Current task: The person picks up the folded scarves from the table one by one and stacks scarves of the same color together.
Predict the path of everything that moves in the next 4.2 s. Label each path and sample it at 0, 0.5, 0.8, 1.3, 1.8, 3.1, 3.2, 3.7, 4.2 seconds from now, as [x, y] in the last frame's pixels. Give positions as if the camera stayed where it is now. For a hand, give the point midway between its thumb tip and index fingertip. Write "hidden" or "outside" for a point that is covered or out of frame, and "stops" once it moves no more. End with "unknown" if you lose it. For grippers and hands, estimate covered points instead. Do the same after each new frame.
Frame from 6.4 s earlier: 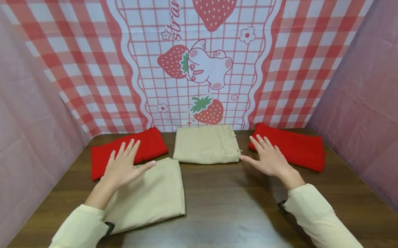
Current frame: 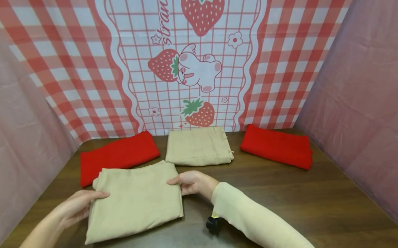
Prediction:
folded beige scarf: [137, 199] [142, 198] [148, 196] [158, 191] [171, 188] [194, 183] [196, 182] [204, 179] [207, 176]
right hand: [170, 183] [176, 181] [181, 178] [190, 173] [203, 171] [228, 168] [229, 168] [236, 164] [239, 160]

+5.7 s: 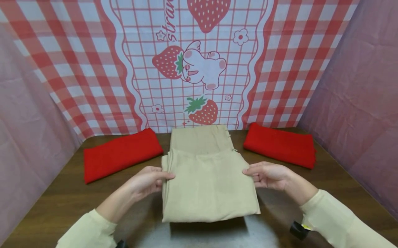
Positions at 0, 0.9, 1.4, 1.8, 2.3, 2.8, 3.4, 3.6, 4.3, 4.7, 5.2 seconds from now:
folded beige scarf: [209, 186] [209, 189] [208, 191] [207, 193] [208, 194] stops
left hand: [180, 172] [180, 177] [180, 180] [180, 183] [180, 183] [179, 185] [179, 189] [179, 190] [178, 192] [173, 189] [169, 182]
right hand: [246, 171] [245, 175] [244, 178] [242, 179] unknown

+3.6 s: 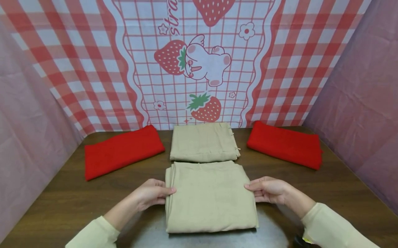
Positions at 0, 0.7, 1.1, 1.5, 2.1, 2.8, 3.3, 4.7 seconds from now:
left hand: [181, 190] [180, 192] [175, 188] [171, 181] [169, 170] [170, 158] [172, 151] [178, 140]
right hand: [247, 187] [249, 188] [249, 186] [253, 176] [252, 164] [251, 152] [246, 147] [233, 138]

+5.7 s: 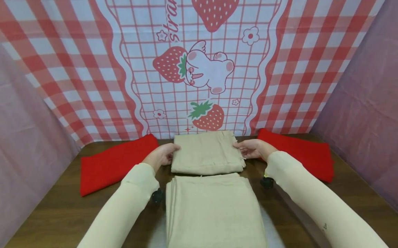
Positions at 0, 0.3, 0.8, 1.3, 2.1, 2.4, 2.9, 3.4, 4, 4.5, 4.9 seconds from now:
folded beige scarf with fringe: [208, 152] [208, 152] [207, 153] [208, 154] [209, 155] [209, 155] [209, 152] [210, 154] [211, 156] [211, 158] [213, 162]
left hand: [185, 149] [184, 150] [183, 148] [180, 147] [181, 148] [180, 148] [178, 145] [178, 143] [179, 144] [178, 146] [178, 150]
right hand: [236, 146] [236, 148] [238, 147] [237, 146] [239, 144] [240, 144] [242, 140] [243, 141] [247, 143] [249, 145] [251, 148]

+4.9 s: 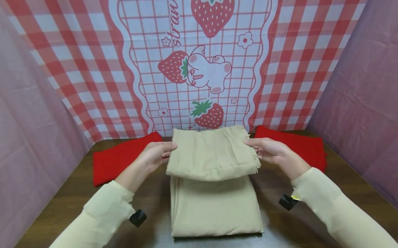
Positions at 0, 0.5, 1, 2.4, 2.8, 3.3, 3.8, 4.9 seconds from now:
folded beige scarf with fringe: [212, 153] [211, 157] [213, 160] [214, 169] [214, 173] [215, 178] [215, 182] [215, 192]
left hand: [181, 143] [180, 144] [179, 147] [174, 157] [175, 162] [175, 167] [175, 171] [176, 181]
right hand: [246, 140] [248, 145] [251, 148] [256, 156] [255, 162] unknown

